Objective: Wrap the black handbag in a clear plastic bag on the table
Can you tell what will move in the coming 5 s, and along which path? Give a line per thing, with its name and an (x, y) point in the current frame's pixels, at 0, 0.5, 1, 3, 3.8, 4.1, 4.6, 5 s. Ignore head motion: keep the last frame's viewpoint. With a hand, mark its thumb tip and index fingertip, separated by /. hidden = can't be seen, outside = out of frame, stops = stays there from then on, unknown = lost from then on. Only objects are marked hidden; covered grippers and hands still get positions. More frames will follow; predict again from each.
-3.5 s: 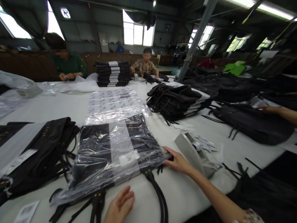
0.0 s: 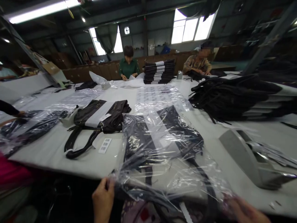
black handbag with white paper band: (161, 137) (160, 145) (161, 138) (162, 134) (163, 128) (161, 132) (159, 131) (159, 128)
clear plastic bag: (165, 158) (165, 165) (164, 147) (159, 143) (164, 134) (162, 135) (160, 133) (160, 131)
left hand: (113, 183)/(114, 188) (123, 185)/(109, 169) (126, 162)/(132, 147) unknown

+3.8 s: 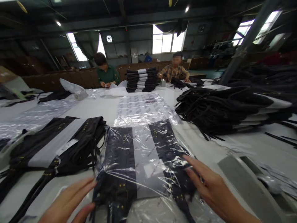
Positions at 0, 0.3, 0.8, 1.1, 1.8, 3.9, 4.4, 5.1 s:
black handbag with white paper band: (146, 164) (144, 164) (142, 159) (141, 160) (144, 155) (144, 192) (145, 205) (148, 205)
clear plastic bag: (148, 177) (145, 171) (143, 164) (143, 164) (146, 158) outside outside outside
right hand: (190, 172)/(183, 160) (146, 171)/(142, 156) (147, 171)/(143, 155) (147, 170)/(144, 155) (150, 169)/(145, 155) outside outside outside

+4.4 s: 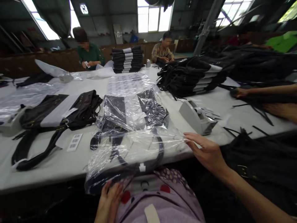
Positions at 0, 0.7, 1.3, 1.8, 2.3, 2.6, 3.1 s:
left hand: (116, 185)/(110, 180) (121, 167)/(120, 158) (132, 171)/(130, 154) (126, 157)/(124, 145) (117, 170)/(122, 166) (117, 181)/(123, 174) (120, 175)/(125, 172)
right hand: (187, 143)/(183, 138) (173, 150)/(174, 150) (189, 165)/(190, 162) (185, 150)/(186, 152) (192, 158)/(192, 166) (195, 162)/(195, 157) (167, 182)/(166, 190)

